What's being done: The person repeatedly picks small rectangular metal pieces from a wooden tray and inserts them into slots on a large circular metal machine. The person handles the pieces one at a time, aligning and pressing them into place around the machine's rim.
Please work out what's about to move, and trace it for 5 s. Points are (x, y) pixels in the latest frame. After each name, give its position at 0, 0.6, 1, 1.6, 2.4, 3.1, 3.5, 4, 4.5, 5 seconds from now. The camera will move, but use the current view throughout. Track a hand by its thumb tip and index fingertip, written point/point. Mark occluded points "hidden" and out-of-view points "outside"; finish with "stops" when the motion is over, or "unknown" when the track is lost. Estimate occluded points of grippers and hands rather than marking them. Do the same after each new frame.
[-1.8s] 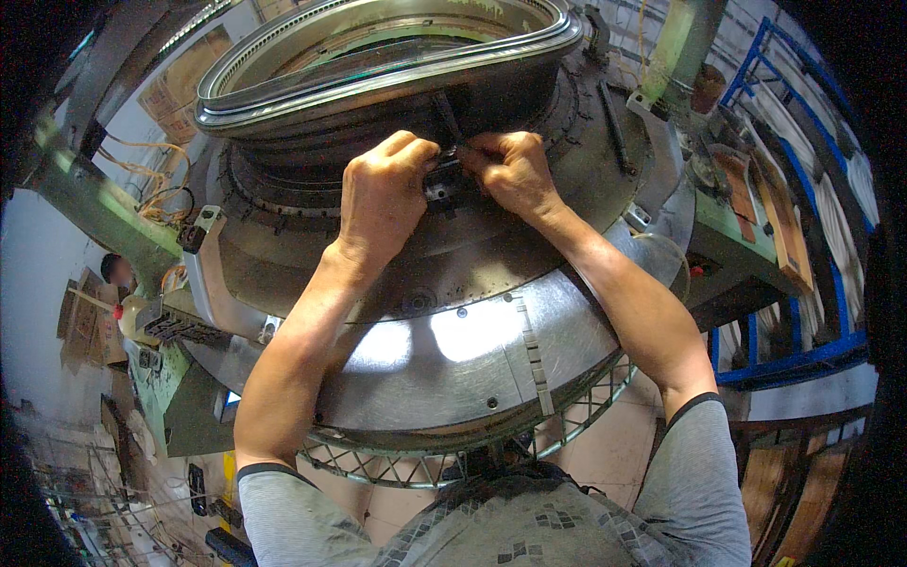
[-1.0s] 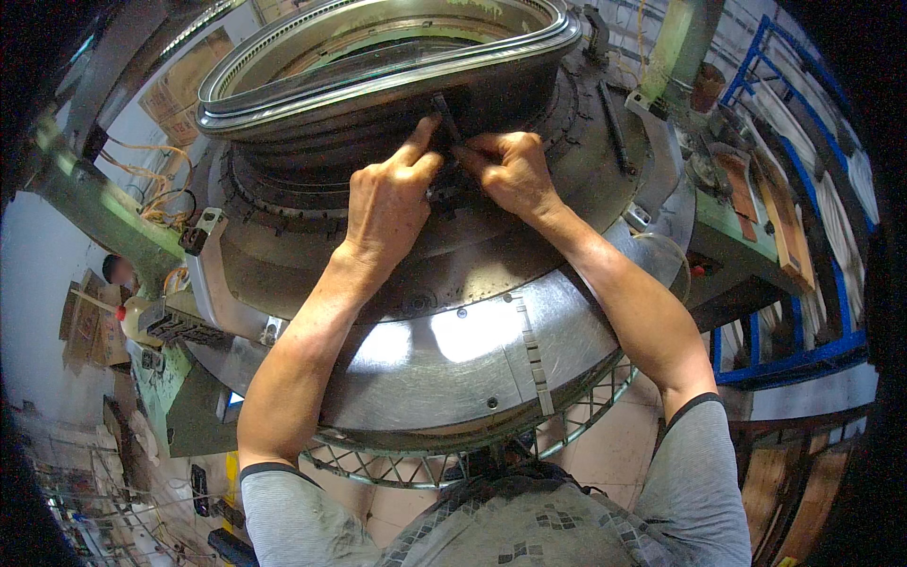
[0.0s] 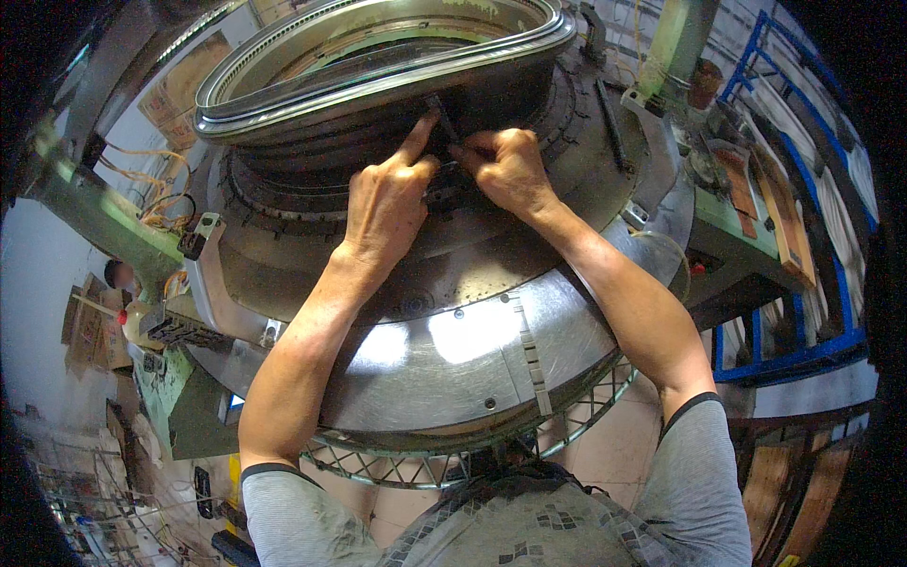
bundle of thin metal needles: hidden hidden hidden hidden hidden (390, 129) (390, 139) (414, 144) (432, 140) (429, 150)
left hand: (405, 183)/(426, 169) (407, 181)/(428, 172) (401, 171)/(426, 134) (399, 173)/(414, 159) (395, 154)/(419, 106) (407, 147)/(403, 129) (412, 155)/(409, 140) (420, 163)/(427, 149) (438, 153)/(441, 146) (432, 146)/(438, 146)
right hand: (456, 152)/(459, 149) (458, 150)/(460, 146) (446, 156)/(452, 146) (465, 196)/(464, 192) (440, 138)/(452, 135) (440, 112)/(433, 122) (450, 144)/(448, 142) (439, 184)/(437, 171) (449, 183)/(444, 174) (469, 149)/(463, 156)

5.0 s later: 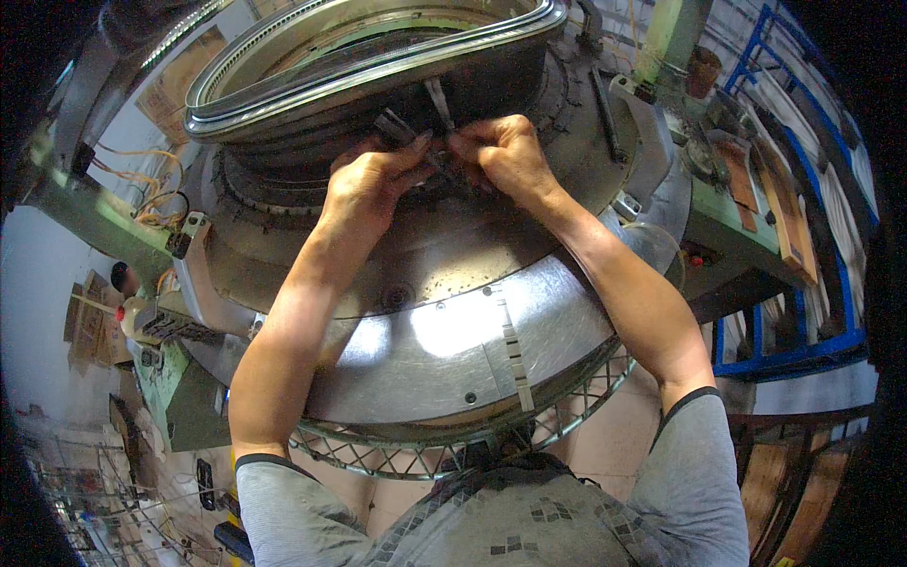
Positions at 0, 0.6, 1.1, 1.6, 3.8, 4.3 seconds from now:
left hand: (413, 139)/(421, 138) (413, 141)/(415, 126) (402, 161)/(419, 144) (405, 172)/(417, 160) (390, 157)/(390, 159) (392, 155)/(417, 105)
right hand: (454, 140)/(448, 147) (462, 147)/(453, 140) (452, 141)/(455, 136) (452, 140)/(455, 135) (447, 148)/(452, 145) (435, 116)/(462, 117)

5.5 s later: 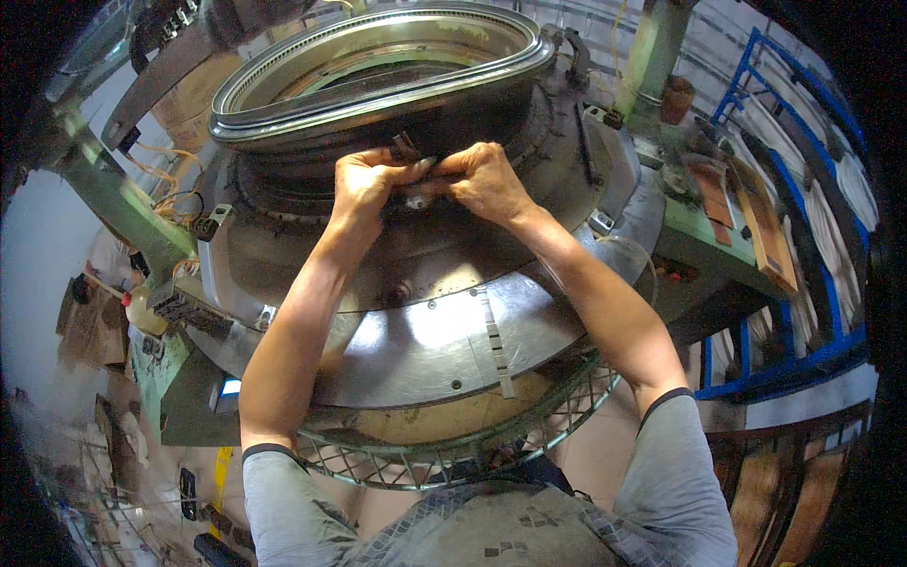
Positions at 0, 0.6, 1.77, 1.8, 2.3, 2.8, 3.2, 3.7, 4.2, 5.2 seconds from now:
bundle of thin metal needles: (410, 153) (421, 152) (451, 133) stops
left hand: (422, 165)/(422, 159) (434, 162)/(427, 160) (440, 184)/(445, 167) (438, 186)/(445, 169) (437, 188)/(446, 171) (438, 191)/(447, 174) (440, 191)/(448, 168) stops
right hand: (427, 185)/(429, 175) (450, 179)/(448, 178) (470, 167)/(456, 160) (471, 168)/(456, 160) (463, 159)/(459, 162) (460, 158)/(460, 163) (467, 165)/(458, 159) (462, 158)/(461, 160) (468, 162)/(459, 156) (462, 154)/(461, 154)

